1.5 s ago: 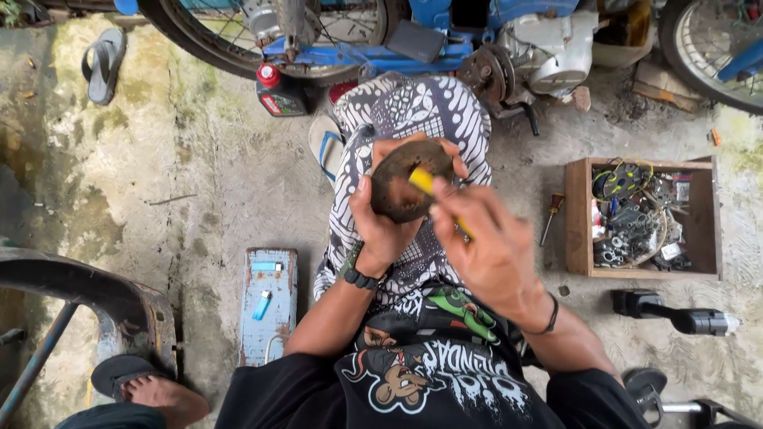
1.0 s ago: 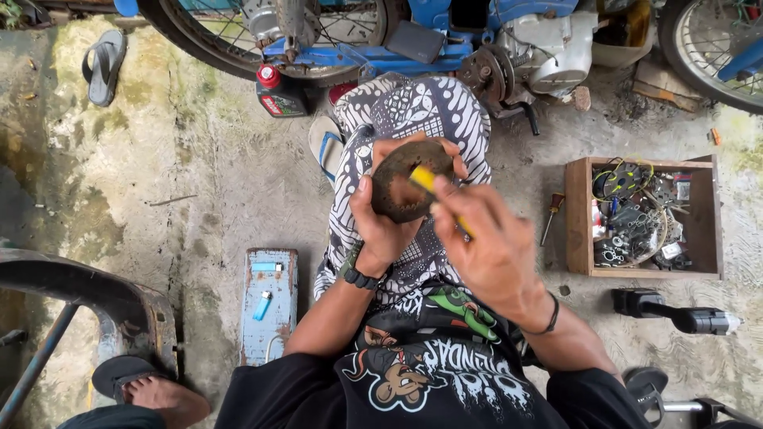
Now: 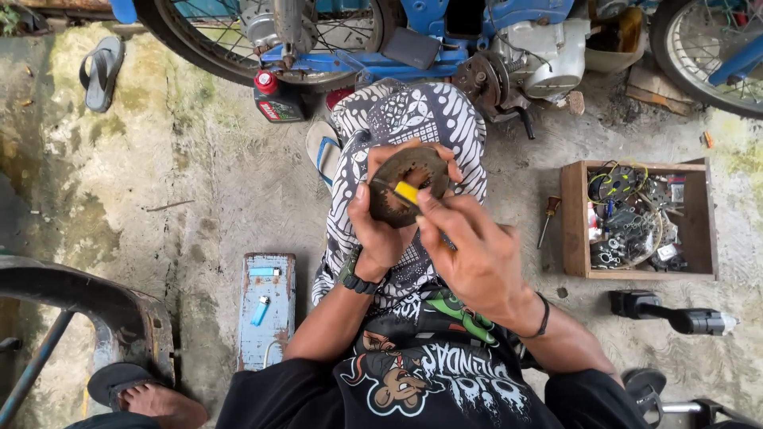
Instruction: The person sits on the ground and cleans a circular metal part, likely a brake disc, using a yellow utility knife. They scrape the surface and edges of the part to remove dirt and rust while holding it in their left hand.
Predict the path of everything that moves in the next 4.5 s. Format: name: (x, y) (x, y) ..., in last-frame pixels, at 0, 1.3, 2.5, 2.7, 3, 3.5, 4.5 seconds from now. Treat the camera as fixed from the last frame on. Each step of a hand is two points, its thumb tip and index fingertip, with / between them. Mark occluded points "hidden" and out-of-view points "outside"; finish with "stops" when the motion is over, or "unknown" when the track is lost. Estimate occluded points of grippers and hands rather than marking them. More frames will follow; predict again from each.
round rusty metal disc: (409, 186) (412, 188) (396, 185) (394, 187) (393, 186) (393, 186) (403, 190)
yellow utility knife: (427, 211) (448, 196) (447, 32) (442, 35) (440, 41) (476, 83) (416, 213)
left hand: (359, 186)/(415, 149) (365, 185)/(419, 151) (347, 190)/(396, 152) (344, 193)/(394, 154) (345, 192)/(392, 154) (343, 196)/(392, 152) (353, 199)/(407, 155)
right hand: (421, 223)/(419, 201) (440, 202)/(437, 179) (442, 39)/(455, 27) (438, 43)/(450, 31) (437, 52)/(448, 38) (458, 86)/(484, 104) (416, 226)/(407, 207)

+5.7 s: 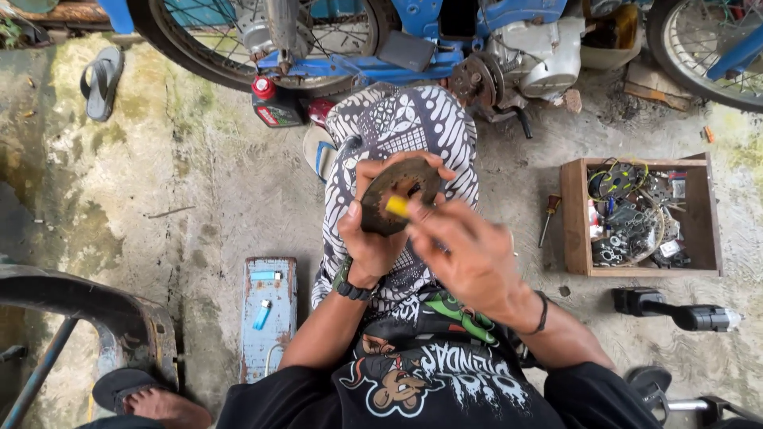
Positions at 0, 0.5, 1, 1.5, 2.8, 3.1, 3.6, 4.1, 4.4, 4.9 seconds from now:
yellow utility knife: (412, 217) (429, 200) (437, 202) (419, 211) (431, 200) (419, 206) (411, 216) (413, 211) (432, 193) (422, 204)
right hand: (415, 238)/(405, 215) (427, 214)/(424, 192) (430, 211)/(430, 192) (420, 227)/(421, 217) (424, 210)/(423, 189) (418, 224)/(415, 204) (412, 236)/(411, 220) (414, 228)/(412, 212) (426, 204)/(426, 183) (420, 221)/(417, 198)

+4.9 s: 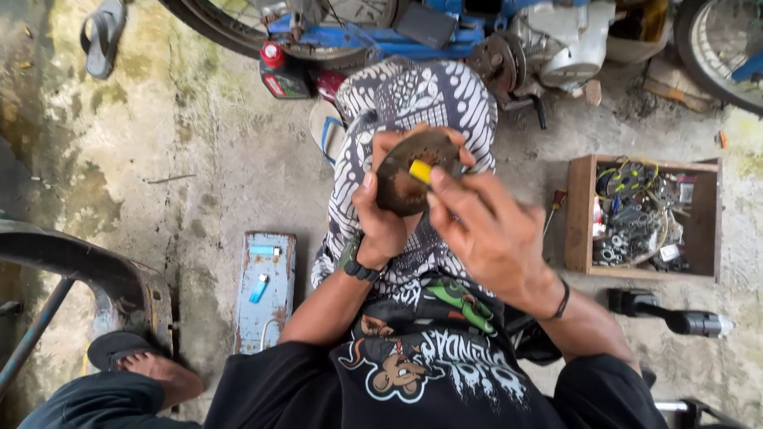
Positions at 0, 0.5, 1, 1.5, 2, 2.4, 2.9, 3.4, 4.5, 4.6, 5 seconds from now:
round rusty metal disc: (416, 173) (415, 173) (414, 172) (416, 174) (414, 174) (415, 165) (418, 164) (445, 155) (429, 103) (428, 110) (424, 108)
yellow utility knife: (438, 186) (443, 184) (430, 188) (437, 186) (443, 184) (431, 186) (484, 180) (501, 159) (481, 62) (507, 74) (524, 127)
left hand: (365, 172)/(422, 142) (363, 173)/(418, 148) (364, 172)/(419, 140) (363, 176)/(415, 155) (365, 178)/(417, 146) (364, 170)/(420, 132) (360, 168)/(418, 115) (374, 182)/(410, 107) (364, 81)/(420, 42) (365, 87)/(418, 57) (408, 90)/(423, 62)
right hand: (435, 203)/(433, 179) (438, 200)/(436, 178) (425, 203)/(428, 184) (429, 202)/(430, 183) (439, 195)/(437, 174) (431, 203)/(430, 184) (471, 180)/(487, 155) (474, 165)/(502, 132) (451, 80)/(464, 36) (486, 84)/(491, 58) (507, 137)/(511, 101)

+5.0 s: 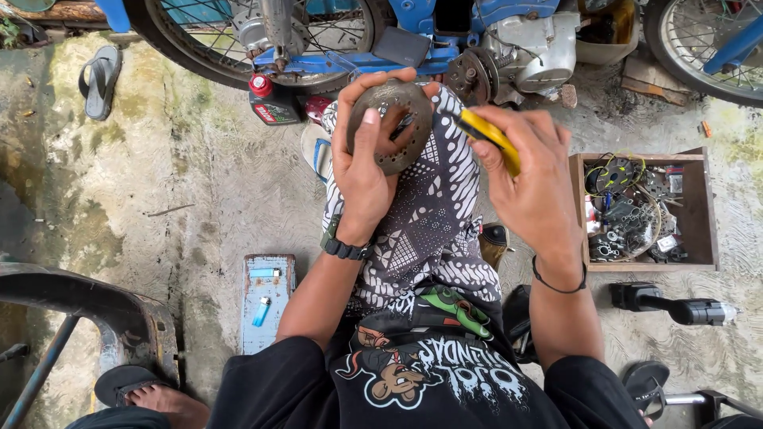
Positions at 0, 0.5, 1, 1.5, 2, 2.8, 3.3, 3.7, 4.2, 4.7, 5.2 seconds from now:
round rusty metal disc: (390, 126) (402, 151) (420, 124) (416, 128) (418, 128) (418, 128) stops
yellow utility knife: (489, 136) (487, 149) (497, 138) (505, 155) (503, 151) (504, 158) (510, 156) (504, 160) (510, 153) (504, 165) (515, 145)
left hand: (373, 111)/(385, 85) (387, 138)/(391, 106) (413, 103)/(424, 79) (406, 107)/(415, 84) (409, 110)/(418, 83) (410, 110)/(417, 82) (410, 110)/(418, 84) (408, 109)/(414, 81) (411, 109)/(419, 82) stops
right hand: (474, 146)/(475, 113) (455, 146)/(466, 138) (462, 129)/(473, 130) (450, 145)/(468, 152) (455, 133)/(471, 143) (452, 147)/(471, 151) (454, 146)/(477, 151) (450, 150)/(472, 158) (455, 141)/(478, 148) (452, 152)/(471, 160) (465, 128)/(479, 138)

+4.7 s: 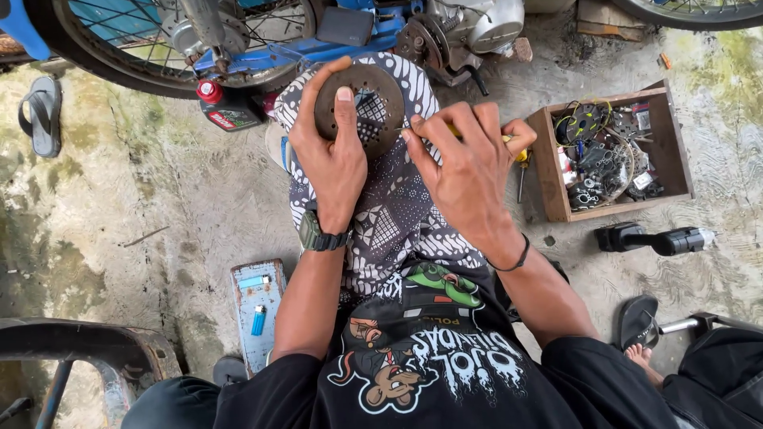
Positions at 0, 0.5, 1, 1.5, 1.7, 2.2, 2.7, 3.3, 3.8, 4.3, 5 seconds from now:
round rusty metal disc: (360, 112) (363, 113) (361, 113) (361, 110) (361, 112) (360, 114) (363, 115) (359, 115) (366, 123) (370, 129) (385, 153)
yellow utility knife: (457, 132) (463, 110) (455, 125) (453, 127) (455, 118) (452, 131) (455, 110) (451, 108) (455, 122) (460, 152) (472, 134)
left hand: (345, 92)/(346, 62) (348, 92)/(351, 63) (344, 90)/(350, 66) (342, 88)/(347, 62) (345, 88)/(350, 63) (344, 91)/(351, 65) (349, 92)/(357, 69) (344, 91)/(348, 65) (343, 98)/(355, 70) (342, 110)/(350, 76) (362, 136)/(373, 102)
right hand: (402, 128)/(423, 134) (409, 101)/(426, 109) (402, 120)/(424, 132) (395, 129)/(422, 132) (400, 117)/(426, 122) (397, 134)/(422, 134) (400, 112)/(425, 115) (398, 111)/(426, 115) (426, 117)/(427, 110) (436, 145)/(427, 123) (425, 133)/(432, 133)

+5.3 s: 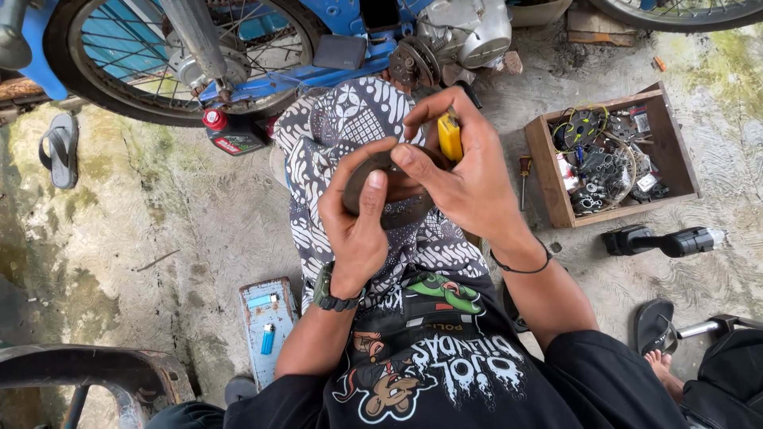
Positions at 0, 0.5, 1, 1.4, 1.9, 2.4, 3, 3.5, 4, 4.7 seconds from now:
round rusty metal disc: (389, 188) (377, 174) (371, 172) (377, 188) (376, 194) (395, 195) (376, 154) (387, 160) stops
yellow utility knife: (449, 136) (476, 130) (454, 171) (458, 173) (453, 142) (450, 141) (438, 123) (437, 131) (435, 162) (441, 159)
left hand: (376, 169)/(391, 140) (349, 161)/(359, 129) (342, 164)/(354, 132) (320, 190)/(388, 135) (350, 204)/(401, 149) (365, 199)/(417, 158) (327, 147)/(381, 106) (349, 158)/(397, 112) (347, 164)/(391, 118) (355, 173)/(392, 131)
right hand: (397, 142)/(408, 120) (447, 131)/(441, 117) (416, 178)/(418, 178) (426, 175)/(422, 178) (402, 163)/(424, 131) (390, 201)/(417, 125) (406, 126)/(414, 114) (404, 119)/(413, 121) (376, 154)/(390, 153) (386, 152)/(406, 157)

